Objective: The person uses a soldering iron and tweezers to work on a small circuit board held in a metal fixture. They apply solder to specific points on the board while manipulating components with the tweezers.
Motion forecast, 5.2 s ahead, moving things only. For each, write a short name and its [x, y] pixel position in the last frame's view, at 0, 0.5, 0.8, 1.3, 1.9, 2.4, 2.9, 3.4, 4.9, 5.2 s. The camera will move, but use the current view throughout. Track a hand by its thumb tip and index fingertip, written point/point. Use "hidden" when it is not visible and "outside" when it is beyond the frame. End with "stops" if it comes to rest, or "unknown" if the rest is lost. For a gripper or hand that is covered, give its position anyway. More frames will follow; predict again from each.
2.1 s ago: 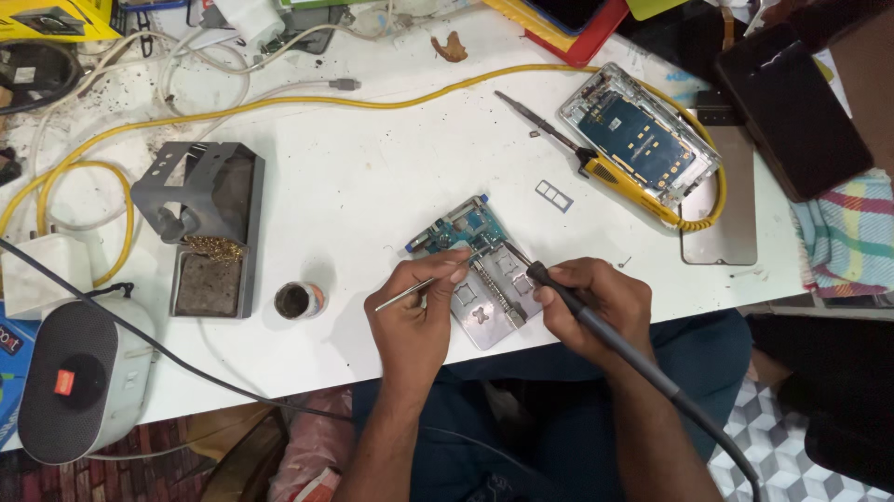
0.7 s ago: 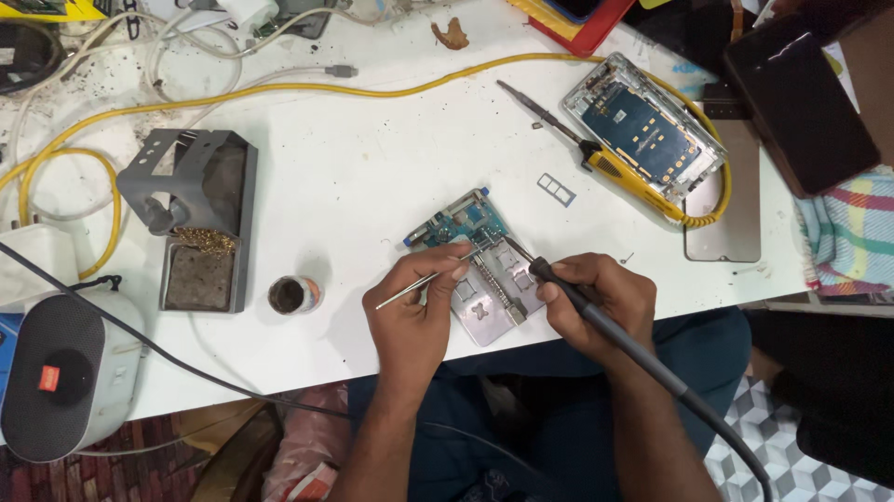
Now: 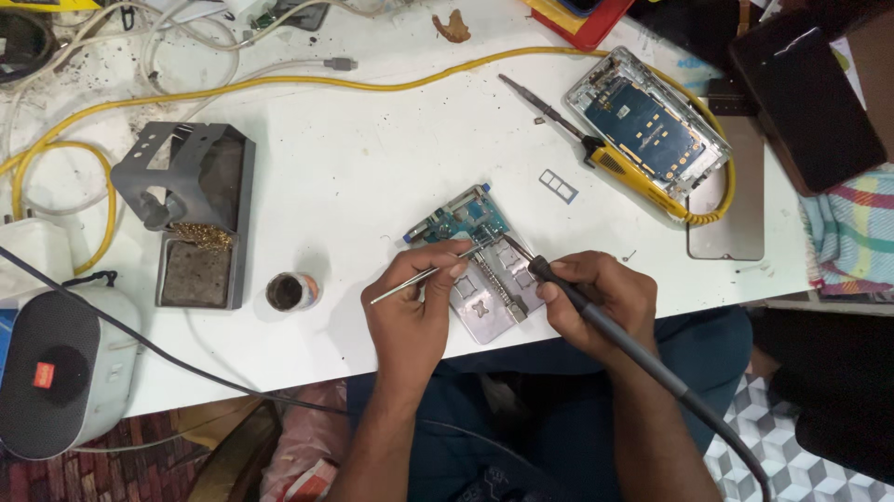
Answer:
grey and black soldering iron: [598, 318] [601, 316] [597, 319] [590, 324] [594, 314] [594, 313] [600, 309] [598, 310] [635, 295] [646, 295]
metal tweezers: [419, 278] [411, 272] [397, 263] [401, 261] [403, 258] [402, 255] [403, 254] [403, 255] [399, 251] [398, 248]
left hand: [459, 263]/[457, 260] [453, 260]/[445, 254] [434, 254]/[413, 244] [434, 250]/[418, 246] [435, 247]/[421, 242] [436, 244]/[420, 240] [436, 244]/[421, 241] [436, 246]/[422, 241] [431, 247]/[415, 238] [430, 247]/[415, 235]
right hand: [542, 286]/[558, 271] [546, 282]/[559, 269] [543, 288]/[558, 272] [541, 292]/[555, 278] [546, 283]/[560, 267] [546, 281]/[560, 264] [550, 278]/[560, 262] [548, 278]/[561, 261] [589, 267]/[599, 244] [599, 265]/[602, 239]

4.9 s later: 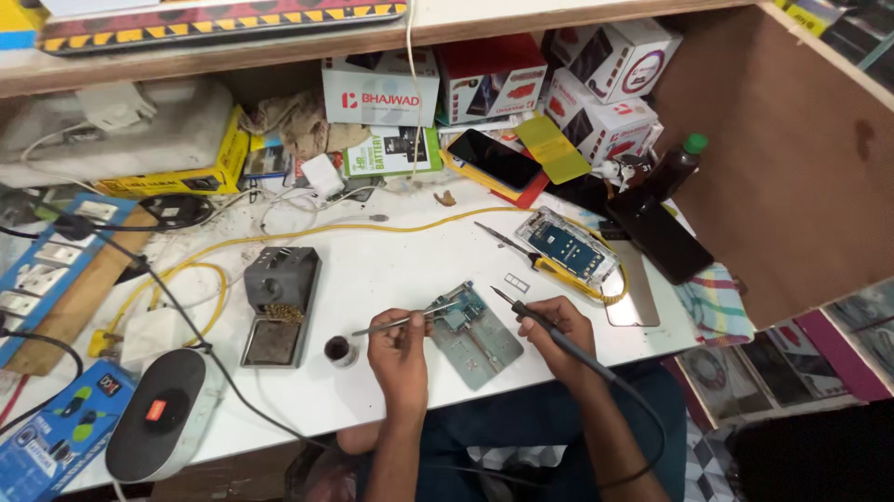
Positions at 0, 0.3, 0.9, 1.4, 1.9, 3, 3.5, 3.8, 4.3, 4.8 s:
grey and black soldering iron: [556, 336] [563, 336] [563, 344] [556, 350] [564, 353] [553, 374] [551, 378] [553, 377] [559, 385] [558, 376]
metal tweezers: [400, 322] [399, 319] [406, 327] [416, 331] [415, 338] [423, 350] [423, 358] [414, 359] [416, 358] [424, 357]
left hand: [420, 316]/[410, 314] [419, 315]/[409, 311] [428, 318]/[416, 313] [428, 327]/[422, 318] [433, 334]/[426, 323] [442, 348]/[434, 342] [443, 353]/[435, 348] [437, 353]/[425, 345] [438, 351]/[428, 346] [449, 353]/[438, 345]
right hand: [522, 320]/[527, 308] [527, 317]/[528, 304] [527, 324]/[528, 313] [522, 337]/[522, 320] [528, 342]/[530, 328] [518, 358]/[526, 342] [515, 361]/[520, 344] [520, 357]/[528, 342] [527, 369]/[531, 351] [523, 362]/[527, 346]

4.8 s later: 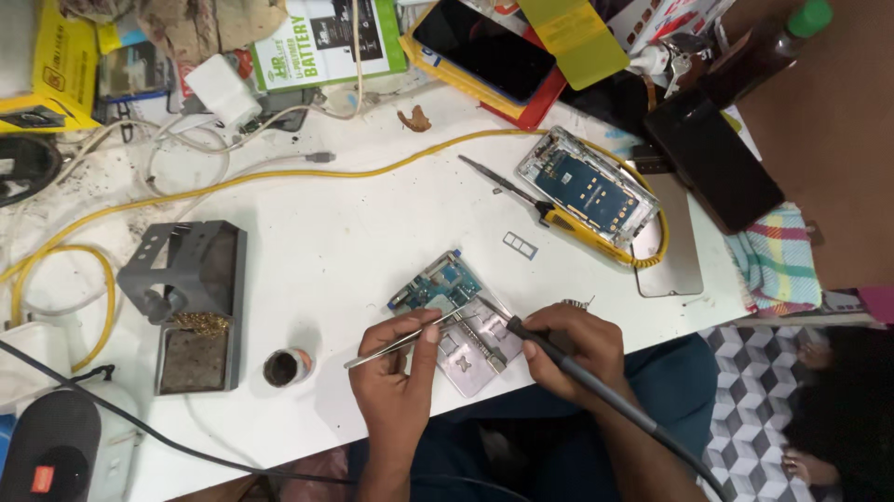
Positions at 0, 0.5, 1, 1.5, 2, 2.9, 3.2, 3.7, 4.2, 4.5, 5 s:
left hand: [433, 335]/[418, 325] [412, 330]/[398, 325] stops

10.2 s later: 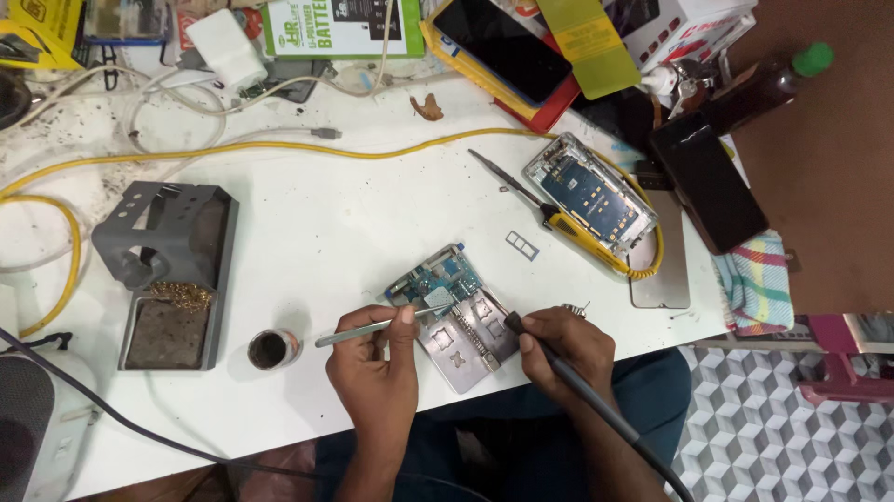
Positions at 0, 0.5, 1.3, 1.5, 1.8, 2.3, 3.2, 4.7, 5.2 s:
grey and black soldering iron: [563, 368] [573, 365] [533, 435] [541, 400] [600, 378] [587, 373] [578, 362] [578, 385] [575, 380]
metal tweezers: [377, 325] [379, 331] [366, 336] [359, 373] [319, 413] [340, 383] [339, 367] [357, 382] [360, 383]
metal fixture with blue circuit board: [454, 318] [454, 318] [454, 318] [468, 304] [495, 324] [484, 356] [477, 380] stops
left hand: [409, 313]/[396, 311] [409, 320]/[397, 316] [385, 331]/[373, 325] [363, 371]/[352, 362] [333, 408]/[321, 398] [365, 375]/[348, 364] [374, 359]/[355, 351] [394, 371]/[377, 366] [394, 373]/[377, 369]
right hand: [524, 335]/[532, 322] [539, 329]/[547, 313] [496, 401]/[509, 402] [521, 384]/[511, 379] [566, 367]/[557, 368] [542, 354]/[549, 356] [530, 367]/[529, 341] [524, 385]/[525, 363] [520, 381]/[521, 358]

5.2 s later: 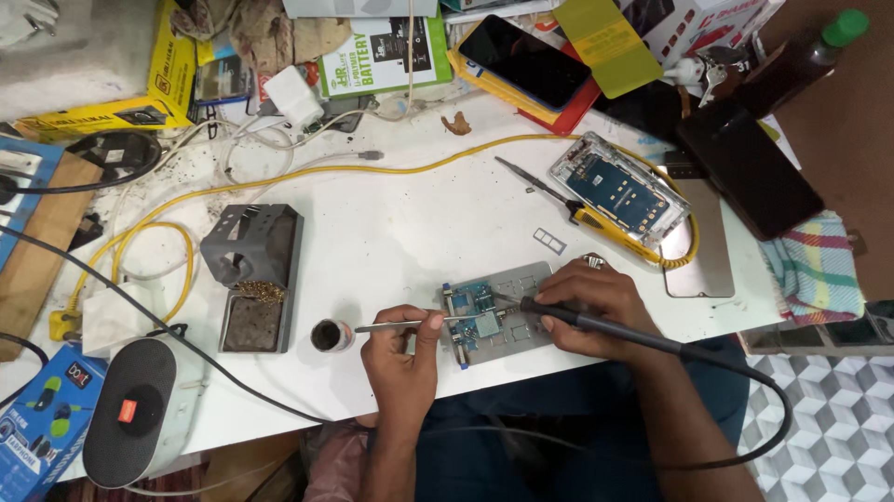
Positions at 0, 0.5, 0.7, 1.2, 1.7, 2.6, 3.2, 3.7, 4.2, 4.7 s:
right hand: [543, 324]/[544, 304] [541, 322]/[542, 301] [541, 320]/[542, 299] [542, 317]/[541, 297] [540, 317]/[540, 294] [543, 328]/[539, 306] [544, 327]/[541, 306] [549, 329]/[545, 308] [554, 331]/[547, 312] [562, 328]/[553, 311]

